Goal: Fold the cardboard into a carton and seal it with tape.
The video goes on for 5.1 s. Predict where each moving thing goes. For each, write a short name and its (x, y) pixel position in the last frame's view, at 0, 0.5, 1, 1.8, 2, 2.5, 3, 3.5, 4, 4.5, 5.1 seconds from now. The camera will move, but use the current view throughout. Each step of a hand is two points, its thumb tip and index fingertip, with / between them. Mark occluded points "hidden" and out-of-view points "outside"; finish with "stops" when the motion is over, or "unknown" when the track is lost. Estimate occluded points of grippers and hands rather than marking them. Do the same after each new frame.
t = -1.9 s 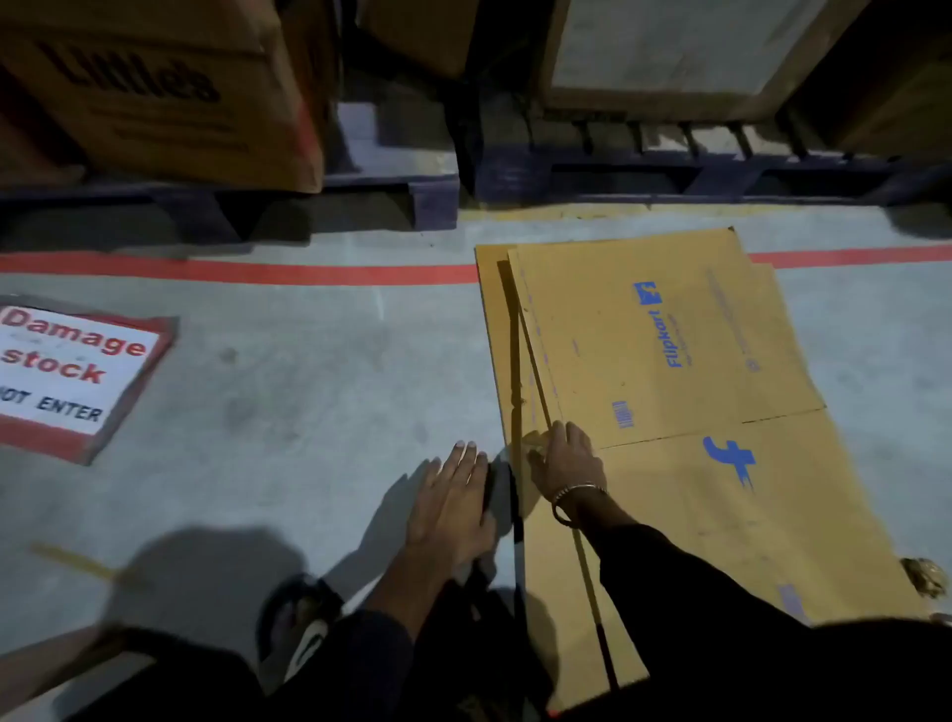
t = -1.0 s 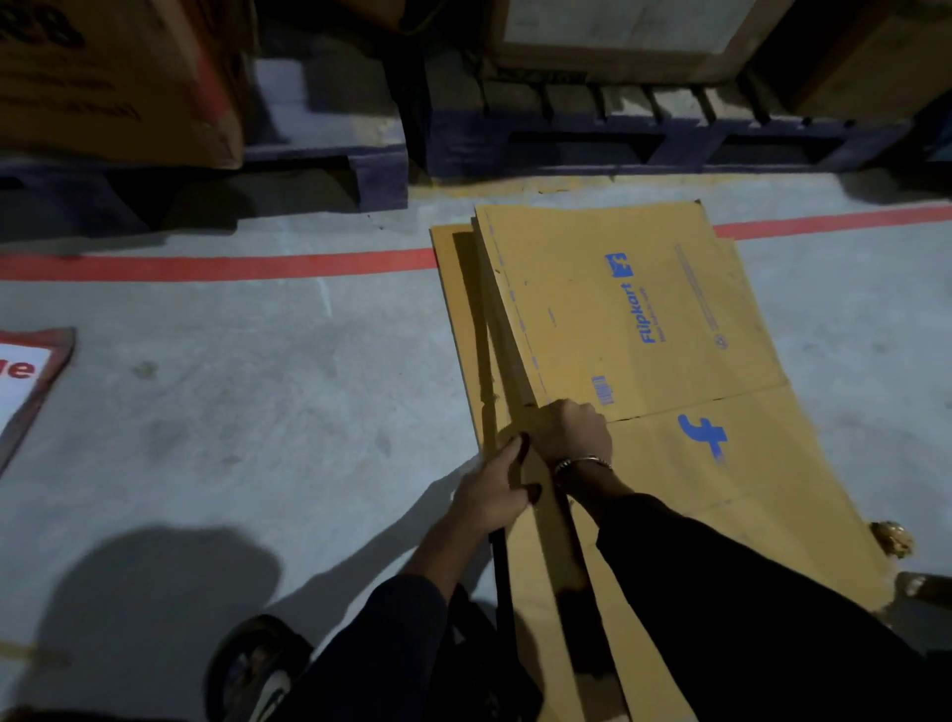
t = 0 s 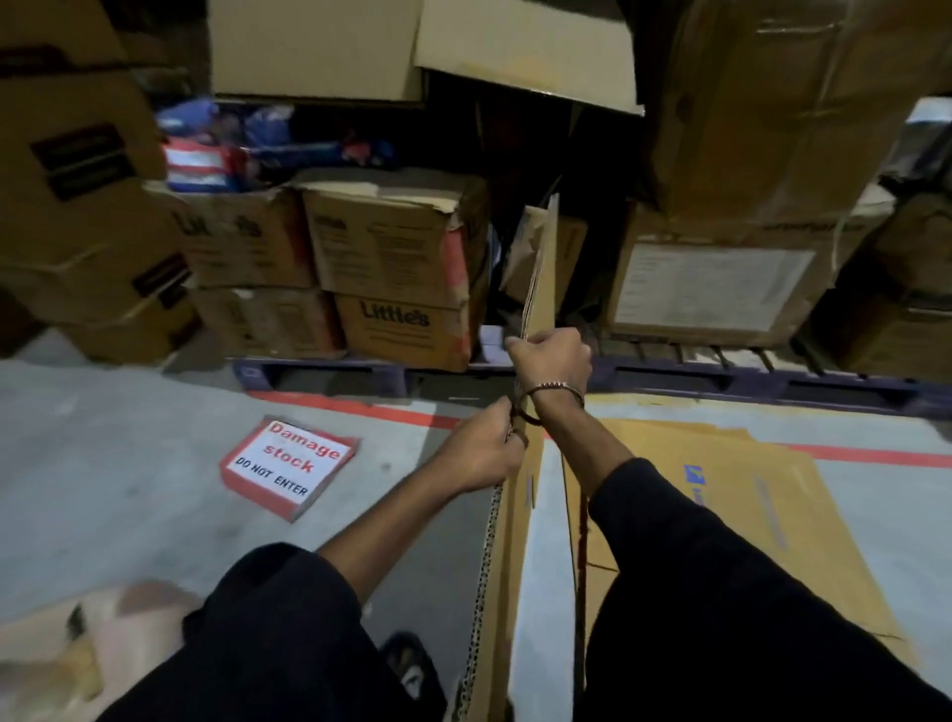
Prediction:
brown Flipkart cardboard carton: (518, 469) (466, 491) (472, 496) (457, 437) (455, 442) (464, 455) (455, 452) (460, 433) (457, 449) (462, 453) (468, 470)
left hand: (517, 436)/(525, 426) (472, 429)/(465, 434) (455, 458)/(458, 451) (364, 359)/(363, 366) (366, 375)/(351, 361) (459, 558)/(463, 493) (448, 487)/(439, 433) (425, 485)/(411, 436) (423, 470)/(405, 424) (411, 442)/(360, 400) (455, 521)/(458, 483)
right hand: (507, 343)/(517, 366) (451, 384)/(466, 397) (520, 393)/(521, 385) (588, 474)/(599, 456) (587, 445)/(599, 438) (590, 435)/(600, 419) (571, 446)/(584, 382) (487, 340)/(512, 289) (458, 425)/(498, 396) (477, 441)/(498, 425) (553, 476)/(595, 418)

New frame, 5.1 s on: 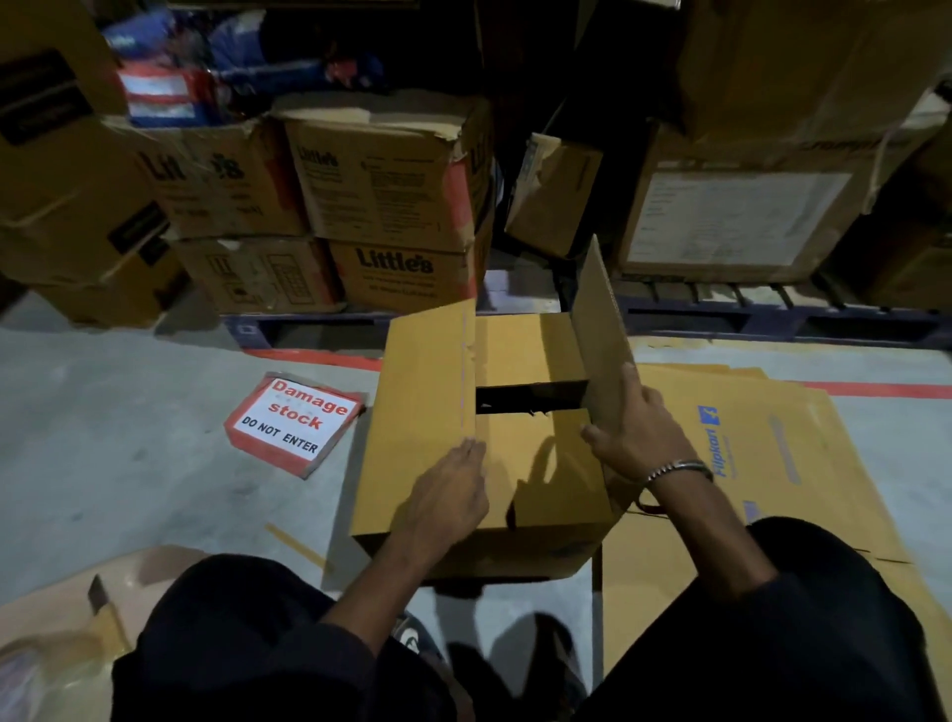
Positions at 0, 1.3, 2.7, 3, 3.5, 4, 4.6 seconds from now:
roll of clear packing tape: (30, 682) (30, 682) (100, 664) (74, 657) (162, 593) (404, 432) (461, 474)
cutter blade with tape-wrapped handle: (107, 616) (107, 616) (80, 612) (73, 610) (164, 481) (543, 370) (534, 426)
left hand: (477, 476)/(478, 438) (473, 485)/(381, 450) (49, 706)/(16, 640) (56, 670)/(29, 636) (108, 559)/(117, 548) (402, 388)/(408, 388) (461, 421)/(466, 421)
right hand: (581, 427)/(625, 364) (518, 491)/(607, 453) (82, 646)/(104, 586) (79, 614)/(115, 575) (166, 526)/(162, 511) (534, 382)/(548, 394) (498, 454)/(551, 437)

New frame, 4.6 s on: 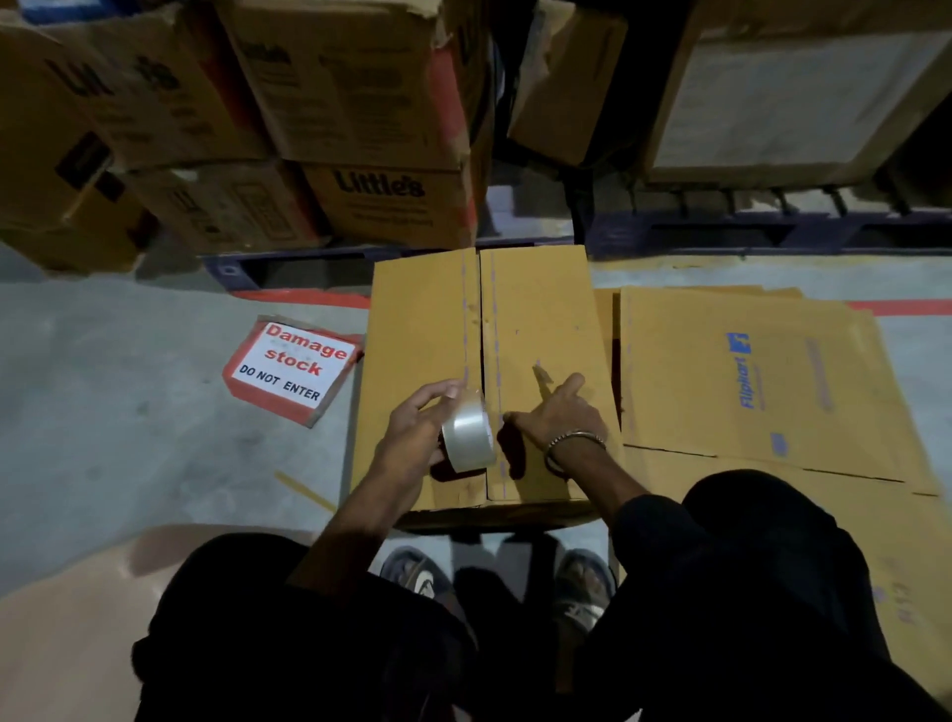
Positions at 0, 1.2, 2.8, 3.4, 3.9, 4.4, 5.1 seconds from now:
roll of clear packing tape: (466, 433) (482, 419) (482, 352) (482, 353) (481, 349) (482, 344) (489, 418)
cutter blade with tape-wrapped handle: (544, 383) (540, 352) (543, 373) stops
left hand: (459, 390)/(466, 387) (467, 357)/(485, 368) (498, 361)/(493, 358) (496, 363)/(494, 359) (495, 355)/(495, 357) (492, 347)/(497, 345) (507, 423)/(506, 420)
right hand: (505, 416)/(563, 394) (485, 375)/(490, 382) (474, 236)/(477, 240) (483, 245)/(489, 245) (475, 234)/(485, 235) (473, 301)/(489, 255) (472, 329)/(494, 278)

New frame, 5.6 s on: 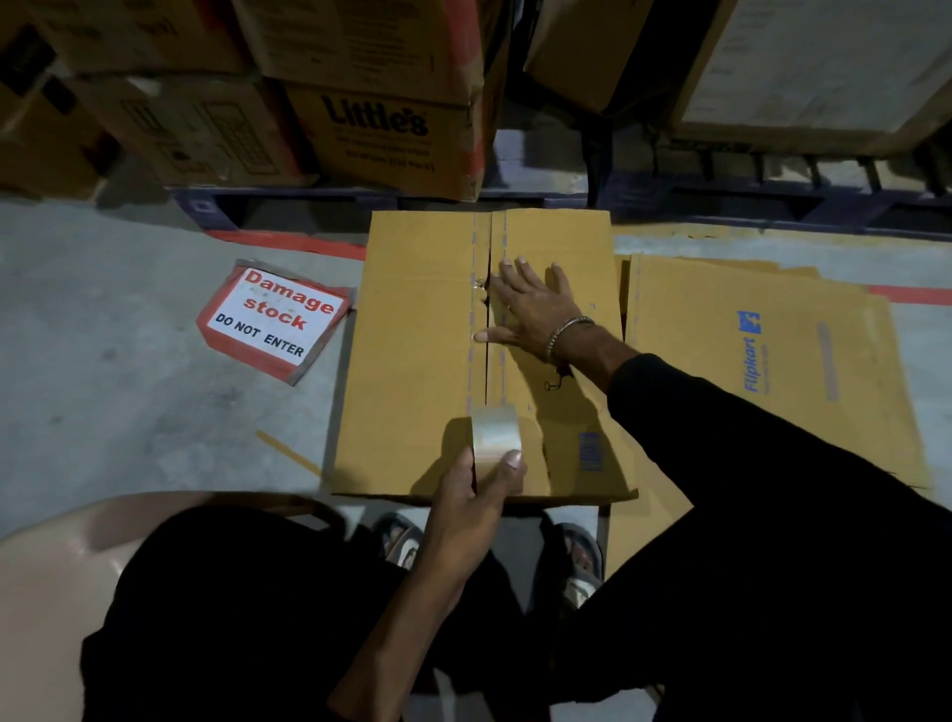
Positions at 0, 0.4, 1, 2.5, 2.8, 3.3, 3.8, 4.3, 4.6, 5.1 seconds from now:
roll of clear packing tape: (495, 445) (492, 465) (489, 574) (476, 555) (483, 564) (474, 565) (471, 570) (473, 569) (456, 581) (375, 578)
cutter blade with tape-wrapped handle: (555, 375) (555, 375) (555, 375) (555, 375) (551, 338) (513, 381) (494, 536) (498, 527) (513, 526) (481, 506)
left hand: (513, 449)/(506, 439) (511, 469)/(510, 463) (502, 556)/(498, 571) (469, 515)/(456, 512) (483, 523)/(477, 508) (482, 520)/(481, 517) (474, 519)/(478, 518) (477, 521)/(477, 519) (465, 530)/(463, 528) (384, 509)/(393, 510)
right hand: (476, 333)/(496, 273) (478, 375)/(495, 305) (478, 378)/(494, 312) (488, 425)/(477, 398) (554, 347)/(582, 347) (523, 392)/(520, 384) (509, 525)/(491, 506) (512, 511)/(519, 502) (559, 506)/(557, 486) (471, 492)/(503, 443)

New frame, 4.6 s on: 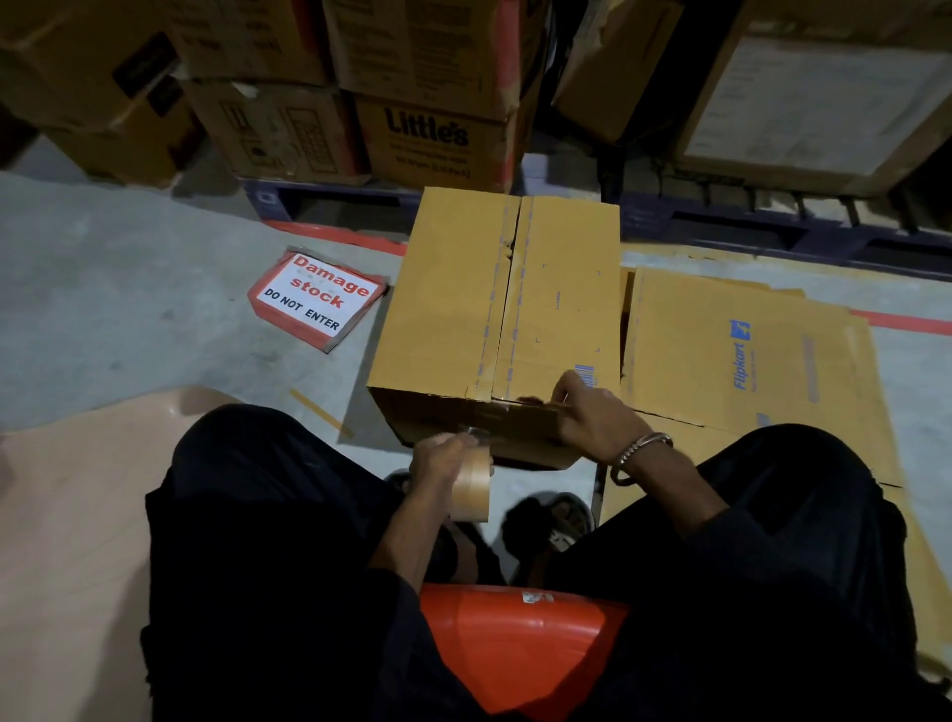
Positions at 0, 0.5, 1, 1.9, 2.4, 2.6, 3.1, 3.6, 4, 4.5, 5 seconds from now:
roll of clear packing tape: (469, 484) (409, 451) (414, 449) (401, 384) (400, 365) (420, 374) (461, 399) (472, 410) (497, 382) (364, 369) (359, 370)
cutter blade with tape-wrapped handle: (524, 403) (499, 391) (500, 389) (548, 288) (557, 298) stops
left hand: (480, 441)/(477, 444) (421, 396)/(427, 401) (423, 402)/(430, 403) (421, 340)/(424, 343) (419, 321)/(422, 324) (445, 334)/(446, 334) (492, 386)/(499, 376) (508, 403)/(511, 396) (522, 384)/(513, 373) (402, 371)/(361, 373) (395, 371)/(341, 370)
right hand: (560, 417)/(559, 404) (487, 411)/(517, 374) (506, 420)/(518, 375) (552, 327)/(562, 289) (571, 431)/(587, 347) (622, 397)/(604, 330) (511, 369)/(516, 362) (509, 392)/(518, 380) (552, 381)/(556, 366) (667, 383)/(674, 371) (676, 391)/(682, 387)

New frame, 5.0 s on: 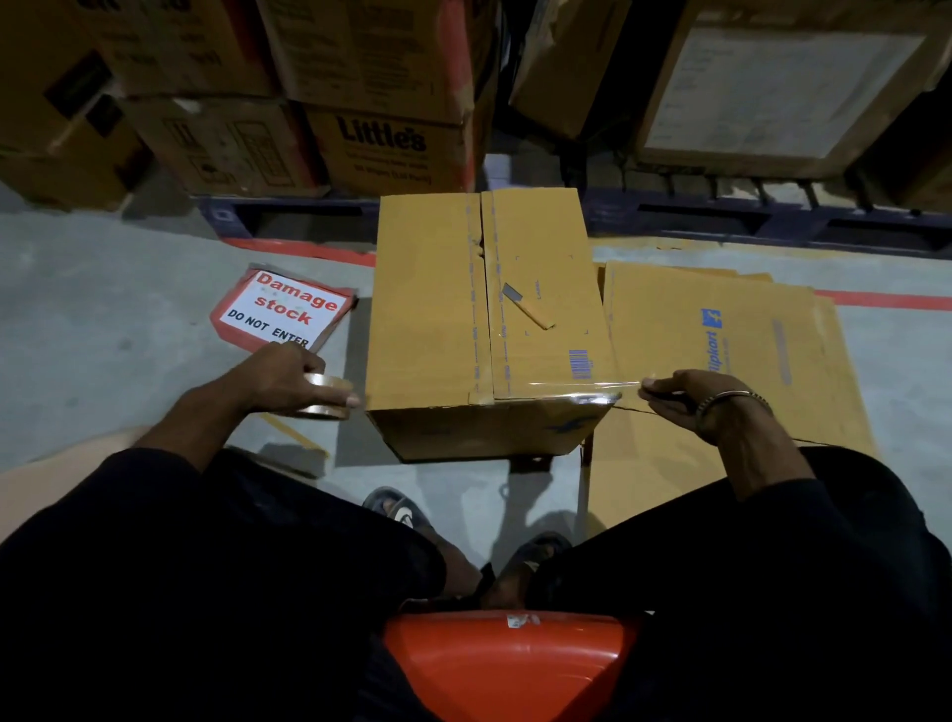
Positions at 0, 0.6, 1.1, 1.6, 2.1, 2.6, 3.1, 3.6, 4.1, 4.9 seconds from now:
brown Flipkart cardboard carton: (488, 316) (488, 316) (488, 316) (488, 316) (488, 316) (483, 316) (489, 315) (489, 312) (482, 308) (466, 306)
roll of clear packing tape: (320, 396) (309, 403) (321, 415) (329, 421) (327, 419) (331, 419) (347, 428) (337, 422) (311, 428) (305, 429)
cutter blade with tape-wrapped handle: (527, 307) (527, 307) (527, 307) (527, 307) (527, 307) (527, 307) (527, 307) (527, 307) (527, 307) (483, 325)
left hand: (357, 395)/(302, 397) (355, 392)/(306, 406) (360, 399)/(319, 419) (363, 402)/(322, 423) (364, 404)/(326, 413) (364, 403)/(327, 411) (369, 412)/(337, 426) (339, 415)/(348, 417) (331, 414)/(340, 405) (336, 412)/(337, 414)
right hand: (650, 390)/(655, 385) (643, 390)/(643, 387) (633, 404)/(629, 402) (610, 358)/(615, 341) (375, 406)/(385, 395) (548, 389)/(548, 388) (625, 380)/(622, 369) (549, 413)/(576, 377) (560, 394)/(572, 374) (489, 344)/(481, 345)

